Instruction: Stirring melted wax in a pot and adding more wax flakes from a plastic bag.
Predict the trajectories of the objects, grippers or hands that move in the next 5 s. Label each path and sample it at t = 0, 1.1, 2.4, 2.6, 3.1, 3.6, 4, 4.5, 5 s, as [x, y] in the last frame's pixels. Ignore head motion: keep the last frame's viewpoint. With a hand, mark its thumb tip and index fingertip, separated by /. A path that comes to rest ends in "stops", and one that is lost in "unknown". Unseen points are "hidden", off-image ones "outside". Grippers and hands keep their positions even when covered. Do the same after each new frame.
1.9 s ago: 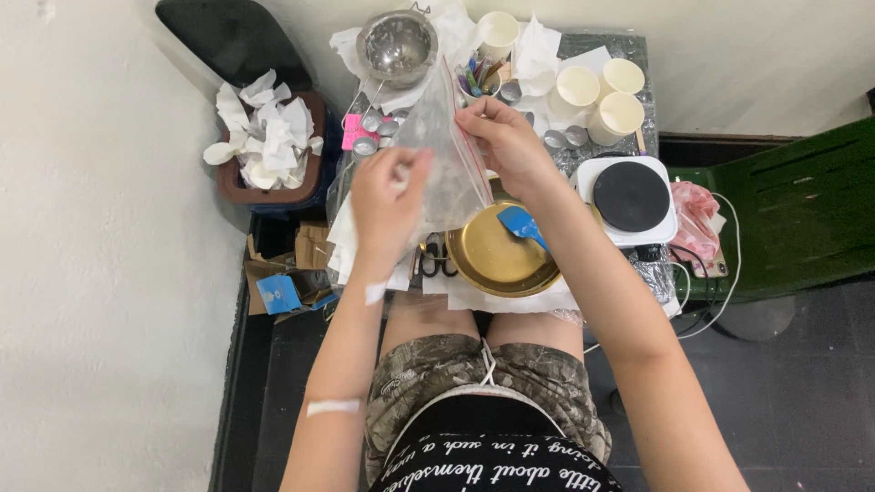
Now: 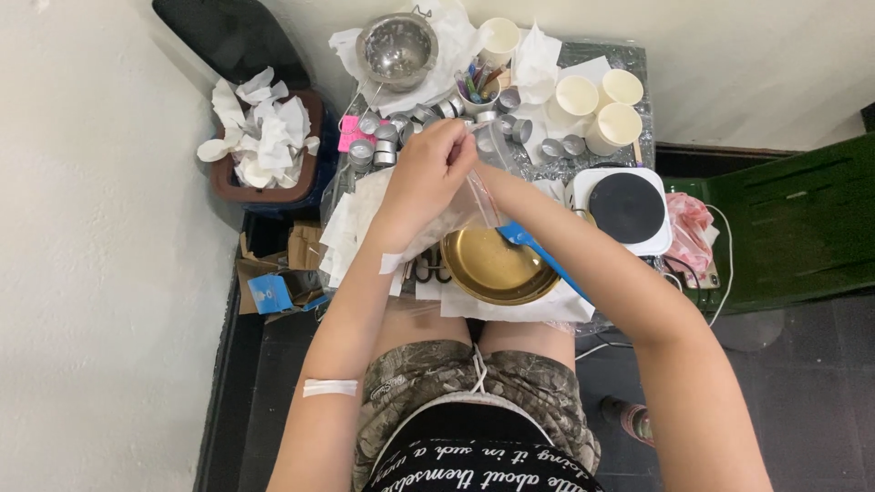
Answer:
clear zip bag of wax flakes: [440, 208] [462, 199] [461, 193] [461, 193] [458, 196] [461, 196] [449, 209] [442, 212] [440, 214]
handful of white wax flakes: hidden [551, 200] [512, 211] [504, 217] [514, 235] [492, 251] stops
right hand: [431, 175]/[425, 168] [541, 198]/[529, 194] [505, 220]/[504, 208] [502, 219]/[501, 208] [517, 242]/[510, 228] [521, 231]/[513, 215] [482, 196]/[485, 185] [480, 157]/[468, 168] [440, 177]/[434, 168]

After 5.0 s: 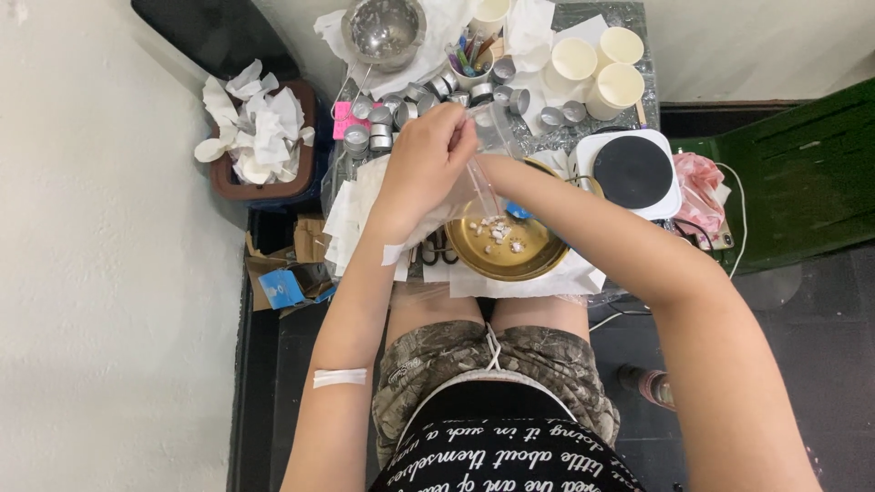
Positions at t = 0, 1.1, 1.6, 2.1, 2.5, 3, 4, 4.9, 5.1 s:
clear zip bag of wax flakes: [443, 197] [456, 187] [457, 186] [454, 187] [454, 187] [446, 193] [445, 200] stops
handful of white wax flakes: hidden [552, 183] [538, 189] [526, 194] [525, 231] [517, 230] stops
right hand: [439, 158]/[432, 149] [532, 191]/[528, 189] [504, 213]/[500, 199] [514, 215]/[517, 199] [528, 240]/[519, 222] [452, 139]/[442, 132] [423, 150]/[420, 159] [434, 140]/[430, 151] [446, 130]/[444, 146]

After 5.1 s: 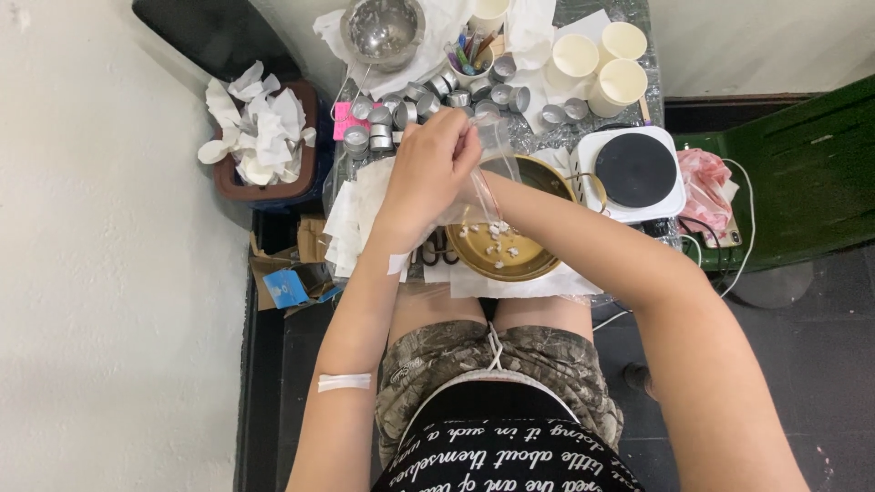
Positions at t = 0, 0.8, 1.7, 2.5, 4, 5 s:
handful of white wax flakes: hidden [530, 147] [530, 201] [520, 228] [504, 243] hidden
right hand: [447, 128]/[445, 144] [519, 146]/[517, 140] [519, 220]/[517, 200] [534, 235]/[511, 216] [439, 173]/[430, 169] [458, 216]/[445, 205]

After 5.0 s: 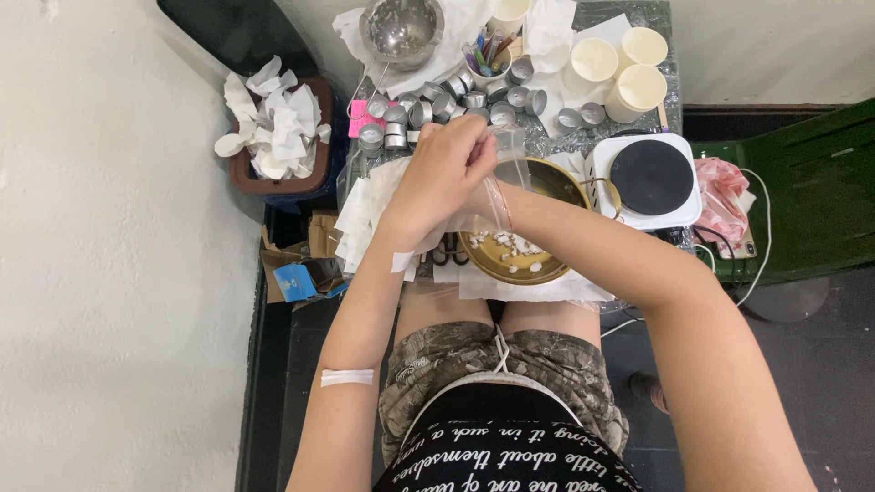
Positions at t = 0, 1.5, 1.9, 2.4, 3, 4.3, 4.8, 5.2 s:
clear zip bag of wax flakes: [448, 208] [452, 207] [454, 201] [463, 190] [461, 192] [441, 188] stops
left hand: [493, 145]/[474, 152] [498, 150]/[479, 154] [486, 140]/[464, 148] [486, 138]/[466, 148] [485, 141]/[464, 151] [500, 238]/[500, 227] [507, 246]/[507, 242] [514, 241]/[511, 234]
right hand: [473, 214]/[460, 203] [412, 190]/[414, 162] [474, 175]/[464, 166] [527, 197]/[527, 186] [539, 210]/[520, 190] [540, 218]/[537, 181] [524, 243]/[518, 231] [529, 232]/[525, 219]

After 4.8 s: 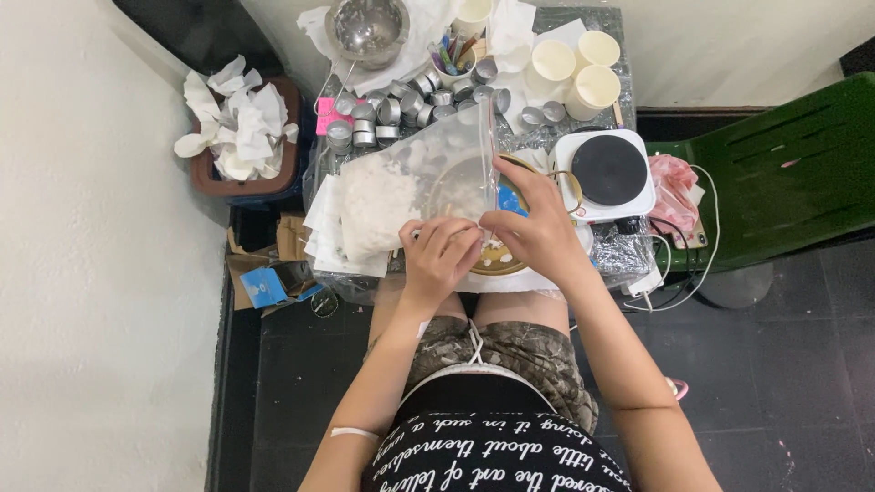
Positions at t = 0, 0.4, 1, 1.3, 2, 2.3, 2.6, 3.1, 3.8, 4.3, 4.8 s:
clear zip bag of wax flakes: [414, 184] [418, 182] [417, 178] [416, 180] [418, 176] [419, 178] [420, 182] [423, 179] [376, 145] [420, 127] [425, 129]
left hand: [477, 237]/[477, 232] [484, 231]/[481, 224] [480, 222]/[480, 218] [481, 222]/[477, 223] [478, 204]/[479, 197] [481, 213]/[483, 202] [483, 211]/[481, 203] [490, 219]/[480, 198] [375, 190]/[376, 167] [422, 164]/[422, 133] [352, 150]/[329, 125]
right hand: [494, 232]/[487, 220] [498, 222]/[493, 209] [500, 194]/[491, 182] [504, 197]/[488, 189] [496, 177]/[485, 167] [499, 165]/[486, 153] [498, 158]/[485, 145] [495, 143]/[487, 133] [525, 196]/[507, 146] [400, 223]/[418, 164] [433, 148]/[426, 140]

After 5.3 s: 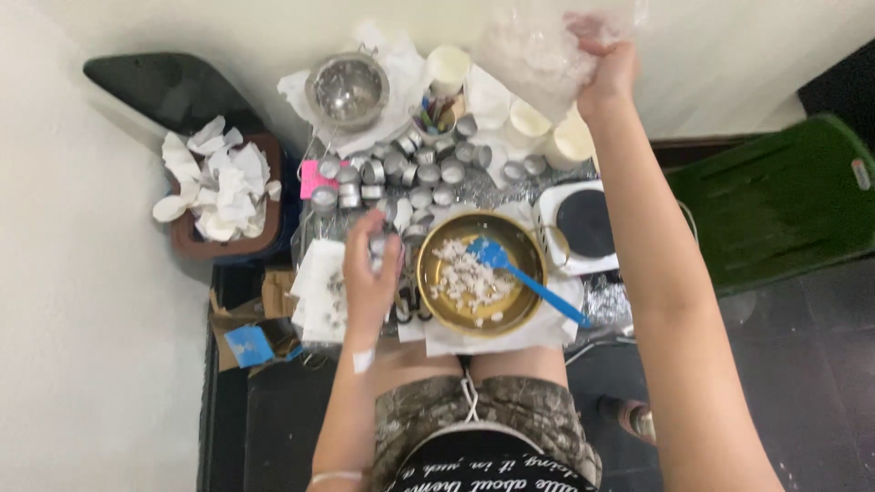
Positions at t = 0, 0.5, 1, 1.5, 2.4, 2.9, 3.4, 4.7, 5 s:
clear zip bag of wax flakes: [547, 48] [523, 54] [506, 76] stops
blue silicone spatula: [528, 282] [528, 282] [528, 282] [524, 285] [536, 315] [533, 299] [498, 308] [475, 316] [498, 284]
left hand: [396, 237]/[383, 214] [408, 269]/[399, 249] [418, 280]/[409, 262] [406, 283]/[398, 263] [389, 274]/[394, 268] [390, 275]/[396, 268] [446, 302]/[423, 269] [481, 319]/[482, 296] [441, 298]/[424, 267]
right hand: [599, 38]/[579, 24] [555, 47]/[549, 29] [539, 152]/[551, 105] [559, 331]/[566, 302] [563, 318]/[576, 313] [545, 304]/[550, 304] [504, 322]/[513, 305] [485, 347]/[480, 311] [524, 296]/[519, 290]

